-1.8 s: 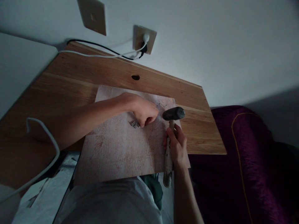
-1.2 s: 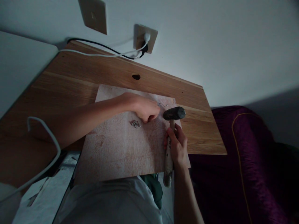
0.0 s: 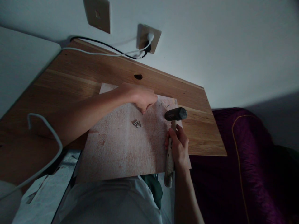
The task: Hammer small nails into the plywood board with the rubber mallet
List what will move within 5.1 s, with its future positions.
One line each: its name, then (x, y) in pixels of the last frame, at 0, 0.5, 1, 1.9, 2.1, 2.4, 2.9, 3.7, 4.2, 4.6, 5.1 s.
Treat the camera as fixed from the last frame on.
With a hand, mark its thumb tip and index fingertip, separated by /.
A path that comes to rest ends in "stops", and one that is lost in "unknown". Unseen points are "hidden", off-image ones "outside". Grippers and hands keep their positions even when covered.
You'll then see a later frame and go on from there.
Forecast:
dark-headed mallet with pale handle: (171, 139) (172, 138) (172, 139) (172, 139) (172, 139) (172, 139) (172, 139) (171, 139) (172, 139) (172, 139) (173, 127)
small metal nail: (146, 110) (148, 108) (150, 107) (156, 99) stops
left hand: (142, 112)/(145, 113) (142, 113)/(145, 113) (146, 109)/(151, 109) (153, 106)/(159, 105) (153, 105)/(159, 106) (152, 103)/(156, 104) (152, 102)/(157, 103) (153, 104)/(156, 106) (155, 105)/(155, 106) (154, 106)/(155, 105) (151, 106)/(157, 100)
right hand: (169, 128)/(169, 133) (169, 128)/(169, 132) (169, 128)/(169, 132) (169, 127)/(169, 132) (169, 128)/(169, 132) (169, 127)/(169, 132) (169, 128)/(169, 132) (169, 128)/(169, 132) (169, 127)/(169, 132) (169, 127)/(168, 132) (168, 116)/(168, 119)

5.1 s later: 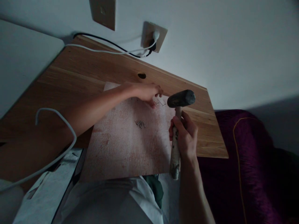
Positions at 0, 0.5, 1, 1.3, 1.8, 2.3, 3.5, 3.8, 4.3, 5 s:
dark-headed mallet with pale handle: (177, 128) (168, 124) (172, 140) stops
small metal nail: hidden hidden (144, 125) (148, 120) (155, 112) (148, 104) hidden hidden hidden (152, 93)
left hand: (154, 106)/(160, 100) (150, 106)/(156, 98) (144, 122)/(148, 118) (147, 121)/(150, 118) (149, 114)/(154, 122) (147, 103)/(150, 104) (145, 105)/(149, 103) (146, 105)/(147, 104) (145, 105)/(148, 104) (146, 99)/(150, 100)
right hand: (172, 116)/(172, 119) (163, 114)/(162, 112) (168, 128)/(167, 129) stops

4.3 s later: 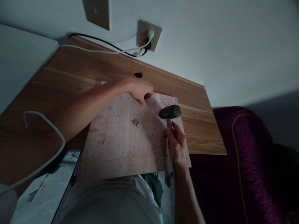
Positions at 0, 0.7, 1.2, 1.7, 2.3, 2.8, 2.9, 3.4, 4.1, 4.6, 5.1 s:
dark-headed mallet with pale handle: (169, 138) (169, 138) (169, 137) (169, 138) (169, 138) (169, 137) (169, 137) (169, 138) (169, 138) (169, 133) (162, 121)
small metal nail: hidden (149, 92) (150, 94) (152, 94) (151, 94) (152, 95) (152, 95) (149, 96) (148, 95) (147, 94) (145, 85)
left hand: (142, 104)/(145, 103) (142, 98)/(147, 99) (148, 99)/(152, 103) (147, 100)/(151, 103) (146, 100)/(148, 101) (149, 102)/(152, 104) (149, 102)/(152, 104) (147, 104)/(150, 104) (148, 102)/(148, 102) (147, 102)/(148, 96) (145, 96)/(150, 94)
right hand: (165, 127)/(164, 126) (165, 128)/(164, 126) (166, 128)/(164, 125) (165, 128)/(164, 126) (165, 127)/(164, 125) (166, 127)/(164, 125) (166, 127)/(164, 125) (165, 127)/(164, 124) (165, 127)/(164, 125) (163, 123)/(163, 120) (156, 110)/(156, 104)

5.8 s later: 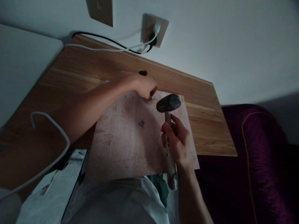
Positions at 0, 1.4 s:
right hand: (163, 122)/(163, 115) (164, 127)/(162, 123)

